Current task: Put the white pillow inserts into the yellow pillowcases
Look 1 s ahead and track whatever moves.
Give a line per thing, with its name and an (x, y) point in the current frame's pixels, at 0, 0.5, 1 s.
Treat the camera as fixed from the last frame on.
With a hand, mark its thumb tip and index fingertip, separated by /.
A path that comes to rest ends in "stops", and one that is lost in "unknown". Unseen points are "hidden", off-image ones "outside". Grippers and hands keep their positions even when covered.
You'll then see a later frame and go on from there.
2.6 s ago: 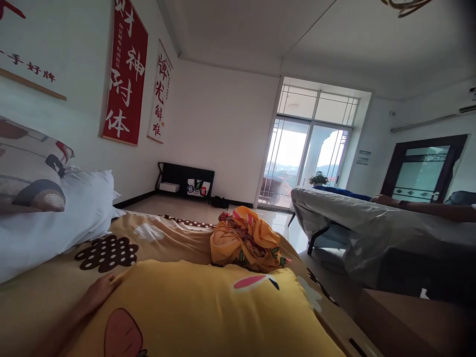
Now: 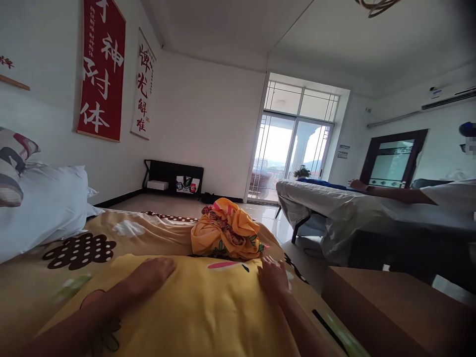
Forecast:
right hand: (255, 264)/(254, 264) (247, 270)/(244, 271) (245, 261)/(243, 256)

